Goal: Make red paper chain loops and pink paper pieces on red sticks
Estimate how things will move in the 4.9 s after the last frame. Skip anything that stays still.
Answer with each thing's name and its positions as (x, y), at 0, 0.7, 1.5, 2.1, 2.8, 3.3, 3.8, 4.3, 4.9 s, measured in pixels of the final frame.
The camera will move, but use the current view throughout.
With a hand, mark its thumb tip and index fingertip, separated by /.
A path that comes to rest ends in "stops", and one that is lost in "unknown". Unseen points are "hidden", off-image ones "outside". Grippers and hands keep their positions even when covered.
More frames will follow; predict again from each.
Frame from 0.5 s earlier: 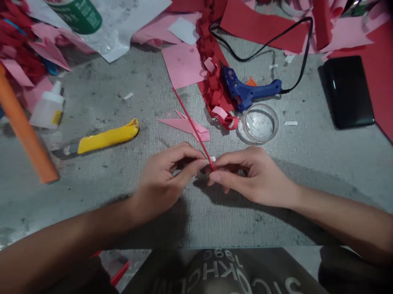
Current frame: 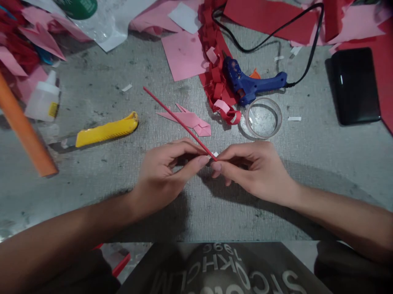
thin red stick: (181, 124) (173, 129) (159, 137) (177, 133) (170, 137) (164, 153) (167, 155) (169, 156) (179, 127)
small white tape backing strip: (214, 155) (211, 157) (211, 161) (213, 155) (213, 160) (214, 164) (215, 166) (213, 163) (214, 154)
left hand: (208, 158)/(211, 162) (210, 161)/(213, 162) (211, 166)/(210, 168) (204, 160)/(210, 161) (207, 163)/(215, 165) (209, 165)/(223, 165) (217, 172)/(224, 162) (217, 170)/(219, 163) (208, 163)/(208, 155)
right hand: (208, 171)/(213, 174) (208, 168)/(210, 170) (216, 165)/(213, 173) (218, 161)/(213, 168) (218, 161)/(221, 171) (216, 161)/(218, 167) (219, 161)/(220, 167) (220, 160)/(222, 166) (217, 166)/(215, 174)

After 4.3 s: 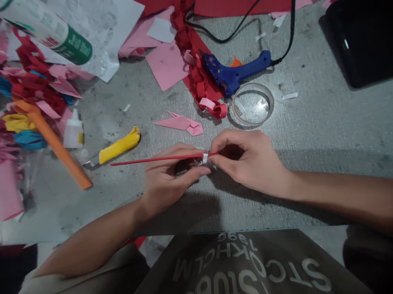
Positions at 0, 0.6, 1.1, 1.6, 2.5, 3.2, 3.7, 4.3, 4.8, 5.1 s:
thin red stick: (163, 159) (166, 132) (163, 137) (157, 152) (175, 141) (192, 151) (203, 156) stops
small white tape backing strip: (205, 158) (204, 150) (203, 155) (200, 159) (202, 155) (205, 150) (206, 153) (205, 159) (201, 149) (202, 149)
left hand: (210, 165)/(209, 158) (201, 159)/(199, 152) (202, 158)/(199, 157) (204, 163)/(200, 164) (191, 167)/(187, 165) (198, 156)/(200, 156) (200, 156)/(203, 157) (198, 162)/(202, 163) (200, 158)/(199, 160) (197, 157)/(200, 159)
right hand: (212, 155)/(214, 160) (206, 161)/(207, 169) (204, 160)/(206, 168) (204, 159)/(208, 163) (213, 153)/(213, 158) (212, 157)/(213, 164) (214, 158)/(215, 167) (210, 161)/(212, 167) (207, 161)/(209, 165) (207, 160)/(210, 169)

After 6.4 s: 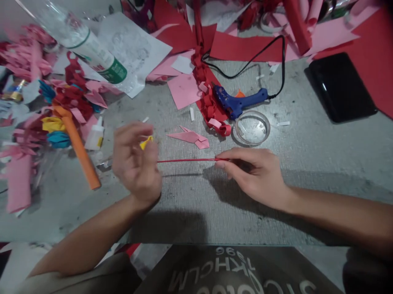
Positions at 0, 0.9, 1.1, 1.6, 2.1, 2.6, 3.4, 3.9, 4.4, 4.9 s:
thin red stick: (181, 161) (197, 160) (199, 161) (196, 160) (191, 152) (193, 172) (200, 181) (220, 202) (222, 203) (218, 194)
left hand: (158, 142)/(159, 132) (197, 159)/(199, 159) (197, 159)/(199, 160) (195, 158)/(195, 156) (182, 147)/(183, 149) (190, 156)/(189, 160) (200, 168)/(201, 173) (208, 173)/(208, 176) (208, 175)/(208, 178) (202, 166)/(200, 174)
right hand: (217, 162)/(215, 163) (216, 162)/(217, 167) (214, 162)/(217, 166) (215, 156)/(220, 165) (216, 161)/(220, 167) (208, 174)/(217, 181) (203, 189)/(216, 196) (204, 182)/(217, 200) (206, 184)/(220, 200) (202, 184)/(213, 197)

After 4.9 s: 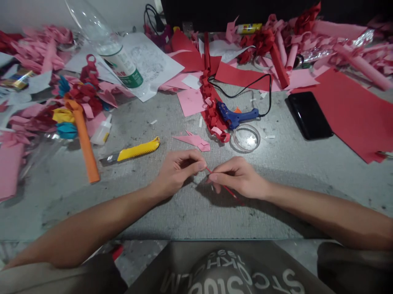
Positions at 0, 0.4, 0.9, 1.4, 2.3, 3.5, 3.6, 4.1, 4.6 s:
thin red stick: (222, 184) (223, 183) (248, 142) (259, 143) (262, 147) (277, 125) stops
folded pink paper piece: (194, 141) (194, 141) (192, 141) (200, 142) (203, 144) (219, 153) stops
tape roll: (246, 138) (246, 138) (246, 138) (246, 139) (258, 136) (273, 123) stops
left hand: (207, 163)/(203, 171) (211, 167)/(208, 172) (195, 142)/(196, 138) (187, 137)/(196, 139) (196, 147)/(204, 144) (214, 153)/(217, 154) (212, 153)/(212, 157) stops
right hand: (207, 178)/(213, 192) (208, 182)/(216, 192) (240, 146)/(240, 147) (253, 139)/(249, 141) (256, 144)/(251, 147) (227, 153)/(222, 155) (226, 154)/(223, 155) (230, 152)/(227, 157) (227, 154)/(225, 159)

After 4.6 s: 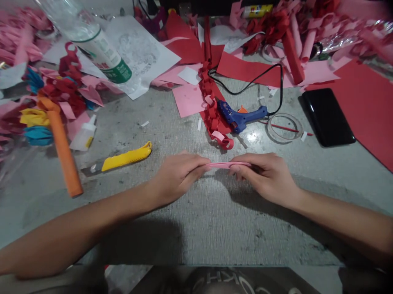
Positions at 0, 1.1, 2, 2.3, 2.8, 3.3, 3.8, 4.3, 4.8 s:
folded pink paper piece: (221, 165) (219, 174) (221, 174) (220, 174) (219, 169) (217, 174) (214, 174) (216, 174) (221, 173)
left hand: (210, 167)/(210, 168) (213, 174)/(206, 181) (211, 174)/(207, 181) (211, 175)/(205, 183) (211, 167)/(204, 174) (206, 172)/(203, 179) (209, 175)/(204, 176) (207, 181)/(208, 183) (207, 181)/(210, 184)
right hand: (231, 166)/(228, 171) (227, 174)/(228, 184) (225, 175)/(224, 181) (226, 174)/(229, 185) (227, 166)/(231, 174) (231, 173)/(223, 169) (230, 179)/(222, 181) (230, 178)/(222, 178) (211, 139)/(209, 135)

